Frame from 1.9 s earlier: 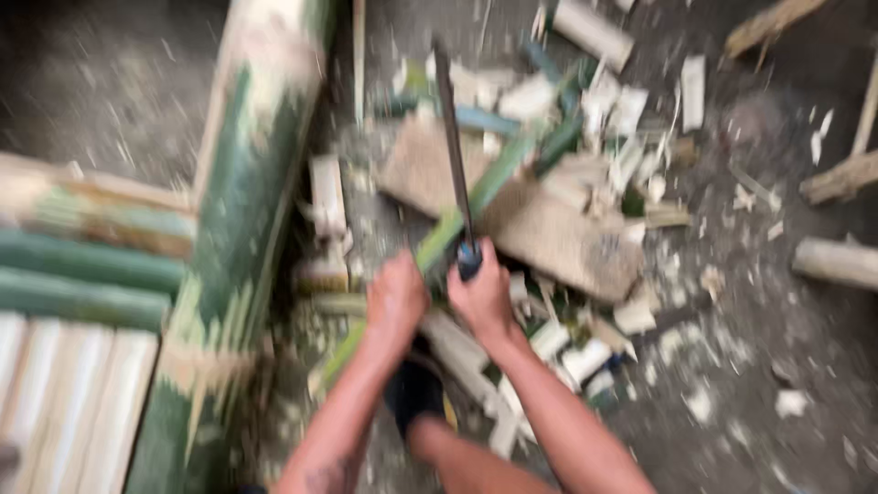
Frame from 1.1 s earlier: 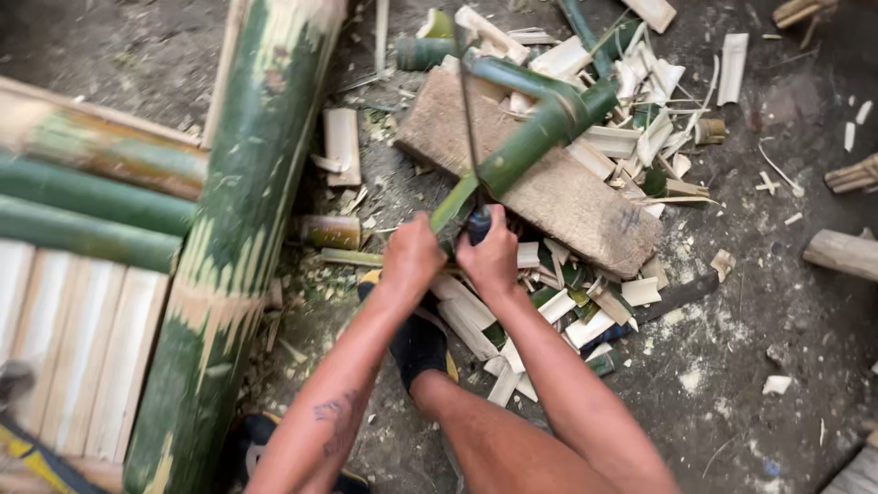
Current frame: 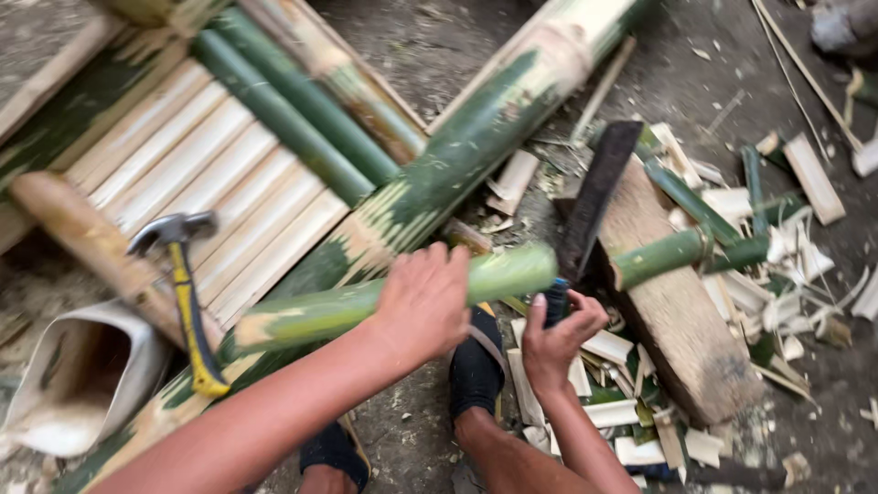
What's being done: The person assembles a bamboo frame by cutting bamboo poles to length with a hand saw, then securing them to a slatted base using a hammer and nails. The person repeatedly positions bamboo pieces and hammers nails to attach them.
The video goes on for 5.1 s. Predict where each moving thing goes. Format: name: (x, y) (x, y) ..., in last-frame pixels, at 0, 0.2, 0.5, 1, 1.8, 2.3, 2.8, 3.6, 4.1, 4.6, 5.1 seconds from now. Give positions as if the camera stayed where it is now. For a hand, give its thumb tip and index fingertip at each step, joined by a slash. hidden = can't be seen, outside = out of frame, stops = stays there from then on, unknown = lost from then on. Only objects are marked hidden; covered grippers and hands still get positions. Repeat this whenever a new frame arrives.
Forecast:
machete with dark blade and blue-black handle: (587, 217) (586, 201) (615, 193) stops
green split bamboo slat: (391, 296) (254, 310) (289, 231) (234, 149) (243, 142) (243, 142) (243, 142) (243, 142) (275, 165) stops
claw hammer with yellow-black handle: (185, 295) (185, 295) (185, 295) (185, 295) (190, 276) (154, 271) (136, 318) (281, 137) (257, 90) (253, 74) (252, 79)
small metal nail: hidden hidden hidden hidden hidden hidden (99, 371) (101, 121) (153, 78) (138, 70) (143, 77)
left hand: (457, 302)/(452, 257) (319, 303)/(309, 250) (285, 202)/(247, 165) (224, 166)/(185, 115) (137, 201)/(127, 185) (107, 359)/(98, 358) (82, 378)/(93, 364) (99, 122)/(106, 119) (146, 86)/(138, 81) stops
right hand: (542, 299)/(573, 288) (452, 275)/(474, 248) (302, 241)/(309, 181) (266, 231)/(259, 184) (188, 308)/(174, 262) (59, 360)/(58, 336) (26, 415)/(26, 371) (225, 171)/(253, 182) (214, 79)/(243, 84) (218, 69)/(245, 69) (214, 70)/(226, 61)

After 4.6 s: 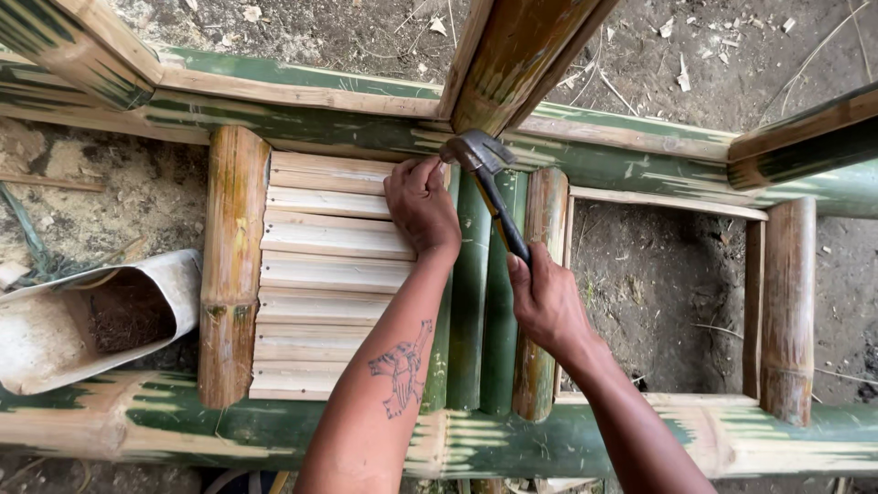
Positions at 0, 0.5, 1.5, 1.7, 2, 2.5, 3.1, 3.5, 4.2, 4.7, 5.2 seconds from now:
green split bamboo slat: (442, 295) (442, 296) (458, 300) (458, 302) (462, 297) (464, 286) (466, 286) (467, 288) (469, 287) (468, 281) (468, 290)
claw hammer with yellow-black handle: (503, 220) (499, 227) (538, 240) (549, 243) (544, 252) (543, 240) (535, 241) (550, 221) (563, 205) (547, 209) (560, 205)
left hand: (441, 172)/(439, 166) (438, 175)/(439, 169) (475, 160)/(469, 169) (473, 161)/(471, 173) (482, 169)/(463, 170) (491, 229)/(466, 197) stops
right hand: (513, 262)/(526, 272) (511, 265)/(524, 260) (547, 289)/(545, 300) (553, 291)/(551, 307) (548, 297)/(550, 309) (546, 276)/(550, 282) (555, 254)/(570, 258) (565, 258)/(572, 261) (578, 234)/(590, 255) (565, 238)/(579, 244) (566, 233)/(572, 249)

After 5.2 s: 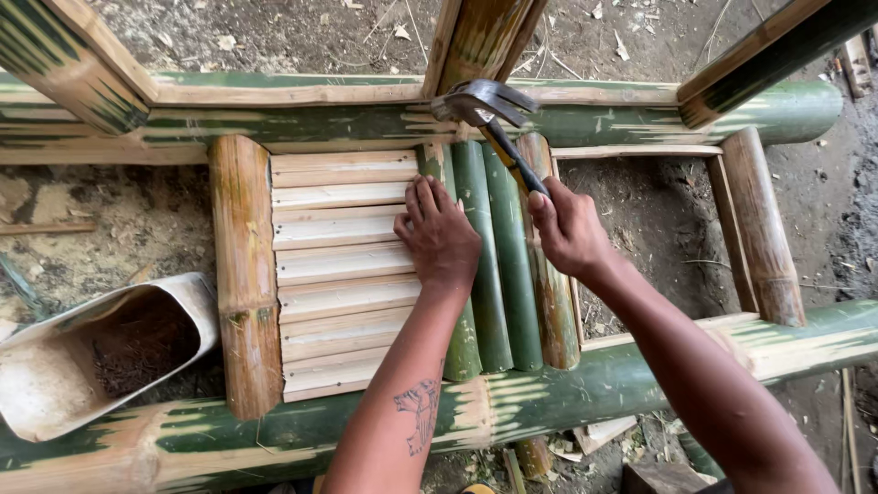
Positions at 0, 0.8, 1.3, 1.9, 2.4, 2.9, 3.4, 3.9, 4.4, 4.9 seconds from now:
green split bamboo slat: (450, 261) (454, 264) (426, 283) (426, 283) (426, 283) (426, 283) (426, 283) (426, 283) (426, 283) (428, 261)
claw hammer with yellow-black handle: (516, 162) (521, 187) (293, 327) (212, 406) (200, 426) (184, 425) (194, 432) (216, 439) (506, 487) (508, 485)
small metal nail: hidden hidden hidden hidden hidden hidden hidden (165, 334) (430, 358) (452, 385)
left hand: (458, 204)/(430, 175) (463, 207)/(435, 176) (137, 327)/(148, 315) (170, 327)/(162, 315) (189, 306)/(183, 292) (199, 319)/(197, 312) (136, 342)/(137, 336) (167, 330)/(170, 331) (420, 364)/(429, 357) (448, 388)/(450, 386)
right hand: (527, 185)/(535, 203) (534, 217)/(534, 249) (324, 368)/(332, 400) (235, 447)/(255, 472) (213, 466)/(236, 490) (196, 473)/(226, 488) (204, 477)/outside (235, 484)/outside outside outside

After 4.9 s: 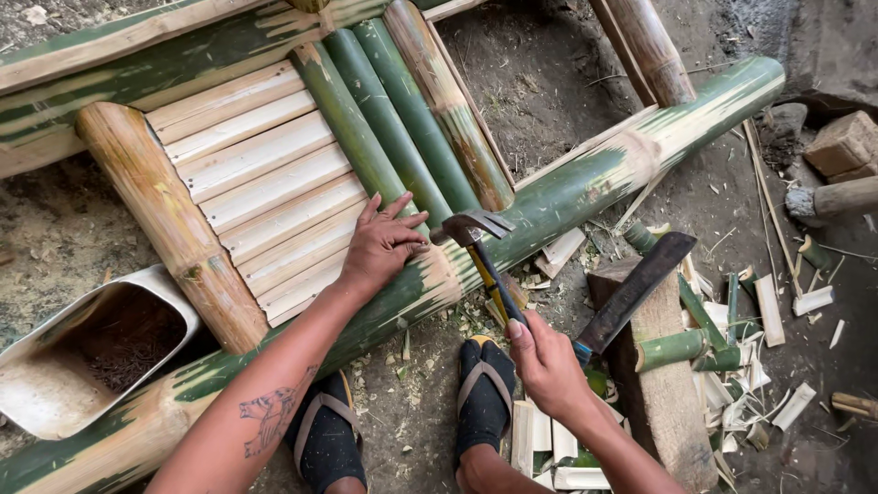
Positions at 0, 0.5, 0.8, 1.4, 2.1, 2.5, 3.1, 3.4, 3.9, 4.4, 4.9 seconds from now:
claw hammer with yellow-black handle: (495, 285) (483, 284) (491, 283) (477, 266) (476, 270) (489, 271) (472, 277) (464, 282) (211, 372) (228, 371) (274, 360)
left hand: (424, 245)/(425, 244) (425, 246)/(425, 245) (425, 246)/(412, 243) (425, 245)/(412, 251) (402, 236)/(408, 214) (403, 238)/(409, 213) (404, 235)/(410, 212) (237, 242)/(237, 231) (178, 327)/(172, 316) (186, 331)/(171, 320) (138, 323)/(148, 320)
right hand: (513, 321)/(513, 334) (497, 322)/(505, 330) (506, 318)/(506, 287) (500, 302)/(485, 250) (505, 307)/(489, 258) (513, 312)/(494, 259) (504, 315)/(488, 265) (487, 330)/(471, 272) (270, 405)/(234, 351) (271, 410)/(243, 354) (319, 397)/(296, 342)

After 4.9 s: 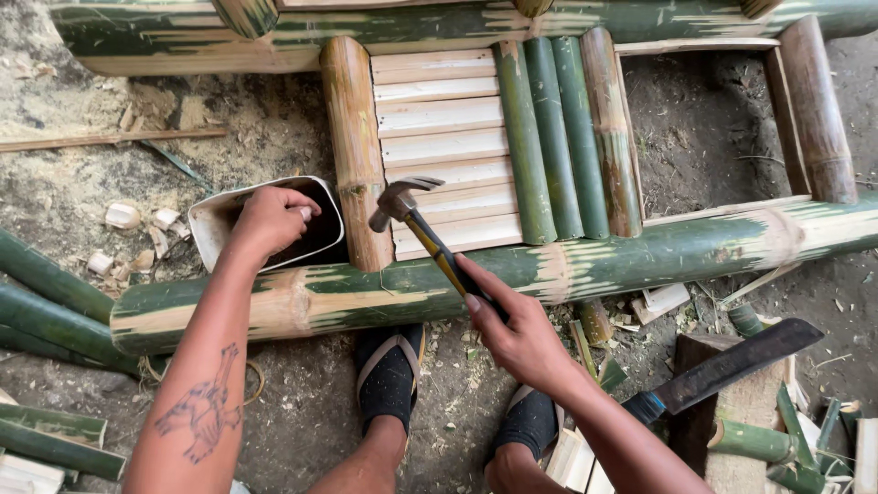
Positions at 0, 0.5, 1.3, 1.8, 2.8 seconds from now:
claw hammer with yellow-black handle: (444, 261) (610, 267) (614, 264) (607, 259) (643, 201)
small metal nail: (309, 213) (506, 220) (540, 226) (540, 227) hidden
left hand: (312, 208)/(316, 209) (513, 222)/(513, 217) (541, 230)/(538, 225) (546, 230)/(535, 229) (528, 237)/(524, 220)
right hand: (471, 302)/(462, 255) (626, 309)/(628, 262) (623, 309)/(629, 265) (618, 301)/(620, 255) (667, 250)/(656, 208)

